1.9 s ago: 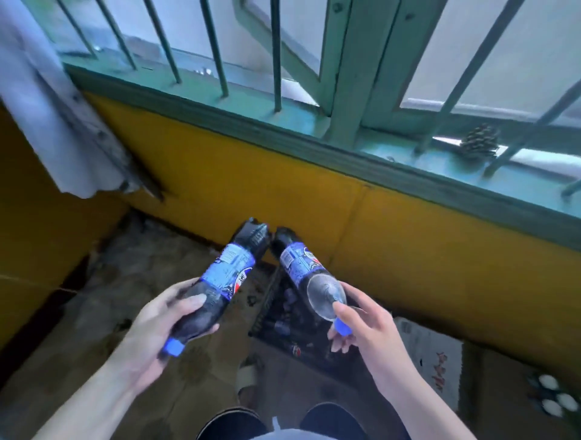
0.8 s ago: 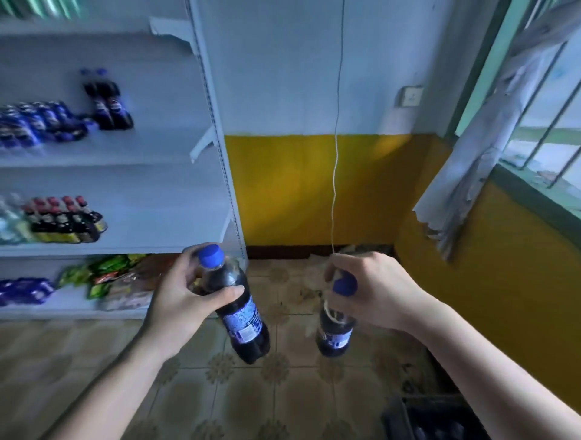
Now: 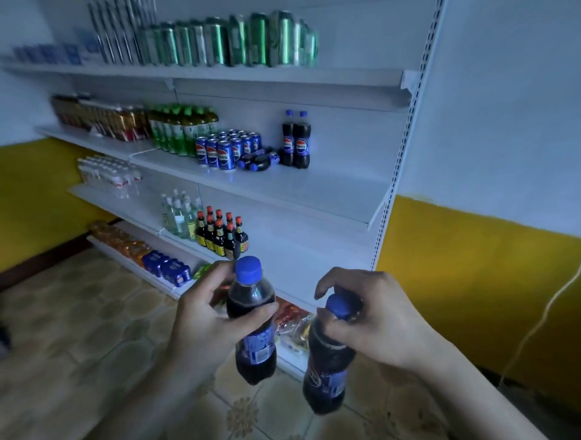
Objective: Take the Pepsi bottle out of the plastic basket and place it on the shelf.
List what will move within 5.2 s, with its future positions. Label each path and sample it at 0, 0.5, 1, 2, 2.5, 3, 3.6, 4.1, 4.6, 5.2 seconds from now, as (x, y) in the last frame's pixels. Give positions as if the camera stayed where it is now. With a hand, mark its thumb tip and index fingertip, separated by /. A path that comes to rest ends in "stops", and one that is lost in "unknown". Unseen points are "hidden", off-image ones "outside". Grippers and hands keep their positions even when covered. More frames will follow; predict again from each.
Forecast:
Pepsi bottle with blue cap: (252, 324) (283, 182) (281, 150) (288, 157) (292, 154) (302, 154) (317, 146) (317, 144) (314, 140) (314, 140)
Pepsi bottle with blue cap: (330, 358) (316, 193) (306, 150) (307, 162) (312, 158) (320, 155) (332, 148) (332, 145) stops
left hand: (273, 307)/(258, 276) (296, 169)/(281, 154) (294, 138)/(285, 125) (283, 184)/(287, 169) (297, 182)/(287, 173) (300, 182)/(298, 174) (315, 168)/(307, 166) (315, 164)/(309, 164) (313, 164)/(309, 169) (308, 174)/(305, 175)
right hand: (323, 319)/(320, 299) (316, 170)/(312, 165) (309, 127)/(307, 125) (294, 191)/(313, 185) (301, 190)/(314, 176) (313, 185)/(321, 173) (327, 171)/(335, 170) (327, 167)/(336, 166) (329, 166)/(340, 168) (347, 193)/(336, 193)

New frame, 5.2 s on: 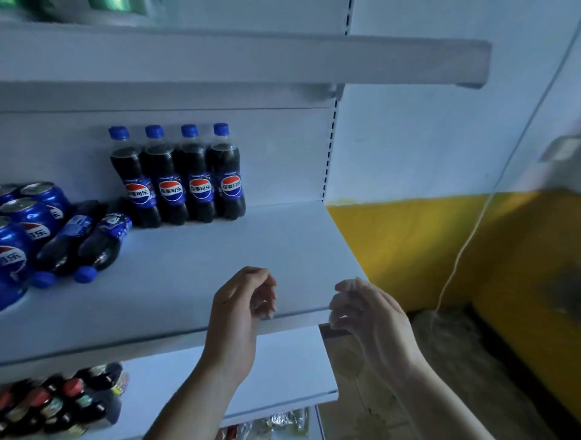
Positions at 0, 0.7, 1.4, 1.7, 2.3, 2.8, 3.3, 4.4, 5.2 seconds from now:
left hand: (265, 276)/(272, 288) outside outside outside outside outside outside outside outside
right hand: (357, 283)/(337, 291) outside unknown

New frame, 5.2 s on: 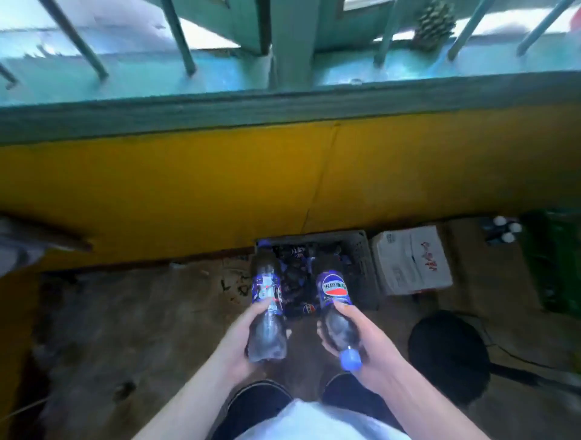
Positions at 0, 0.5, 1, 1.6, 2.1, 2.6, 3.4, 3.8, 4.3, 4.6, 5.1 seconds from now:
Pepsi bottle with blue cap: (267, 301) (206, 337) outside hidden hidden hidden hidden hidden hidden hidden hidden
Pepsi bottle with blue cap: (336, 307) (288, 279) outside hidden hidden hidden hidden hidden hidden hidden hidden
left hand: (274, 306)/(282, 308) (229, 343)/(221, 310) outside unknown
right hand: (332, 310)/(324, 313) (314, 318)/(310, 263) outside/(256, 339) unknown

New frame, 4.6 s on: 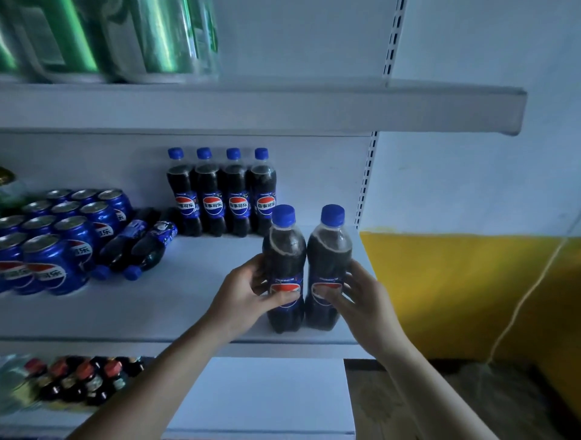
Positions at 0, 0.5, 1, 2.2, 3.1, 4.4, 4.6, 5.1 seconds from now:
Pepsi bottle with blue cap: (284, 270) (285, 267) (291, 241) (289, 198) (290, 188) hidden hidden hidden
Pepsi bottle with blue cap: (328, 269) (328, 264) (328, 239) (317, 197) (315, 188) hidden hidden hidden
left hand: (297, 295)/(290, 265) (293, 323)/(271, 302) (300, 289)/(277, 277) (290, 233)/(279, 237) (304, 276)/(311, 299) outside unknown
right hand: (319, 290)/(325, 259) (321, 324)/(339, 293) (318, 288)/(331, 273) (313, 227)/(324, 226) (358, 302)/(349, 316) unknown

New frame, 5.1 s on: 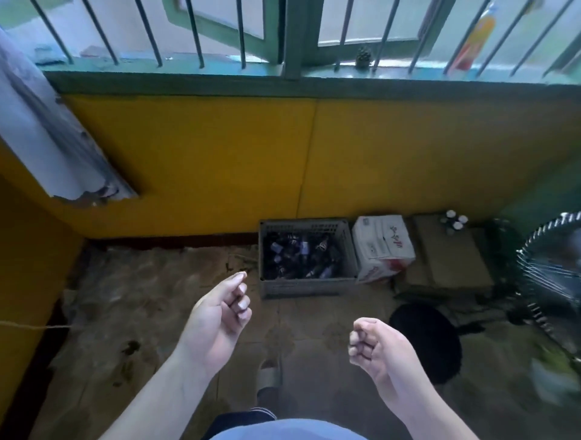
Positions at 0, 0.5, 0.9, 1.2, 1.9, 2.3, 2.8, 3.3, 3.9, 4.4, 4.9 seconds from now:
Pepsi bottle with blue cap: (278, 249) (278, 249) (278, 249) (278, 249) (278, 249) (276, 251) (284, 254) (277, 212) (253, 185) (270, 217) outside
Pepsi bottle with blue cap: hidden hidden (304, 279) (304, 279) (304, 279) (302, 279) (314, 254) (312, 192) (299, 145) (286, 171) outside
left hand: (244, 278)/(245, 279) (298, 202)/(298, 195) (293, 201)/(292, 197) (317, 231)/(320, 230) (296, 259)/(297, 263) (286, 258)/(288, 263) (281, 258)/(283, 265) (273, 215)/(271, 227) (249, 166)/(235, 189) (252, 194)/(268, 244) outside
right hand: (361, 329)/(354, 331) (373, 268)/(366, 267) (363, 235)/(359, 234) (357, 241)/(354, 242) (316, 283)/(316, 281) (317, 282)/(314, 271) (317, 258)/(321, 257) (323, 197)/(320, 190) (298, 143)/(290, 145) (280, 169)/(272, 162) outside

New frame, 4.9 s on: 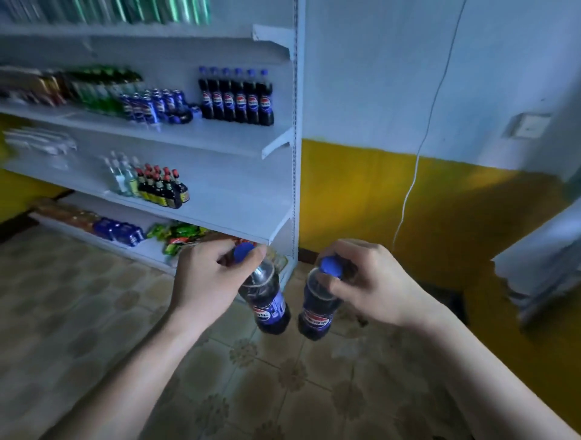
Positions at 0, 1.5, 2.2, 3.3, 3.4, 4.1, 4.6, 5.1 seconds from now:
Pepsi bottle with blue cap: (263, 292) (151, 91) (174, 92) (191, 102) (193, 101) (197, 98) (200, 94) (198, 93)
Pepsi bottle with blue cap: (320, 301) (193, 116) (209, 107) (224, 117) (224, 117) (221, 111) (223, 106) (225, 106)
left hand: (264, 246)/(237, 276) (160, 70)/(148, 86) (188, 72)/(174, 82) (196, 128)/(193, 121) (198, 128)/(193, 121) (202, 123)/(199, 112) (205, 117)/(200, 108) (203, 116)/(198, 107)
right hand: (322, 279)/(322, 269) (186, 90)/(185, 88) (203, 81)/(204, 80) (212, 134)/(213, 121) (211, 134)/(214, 122) (211, 124)/(218, 121) (213, 118)/(221, 117) (214, 118)/(227, 119)

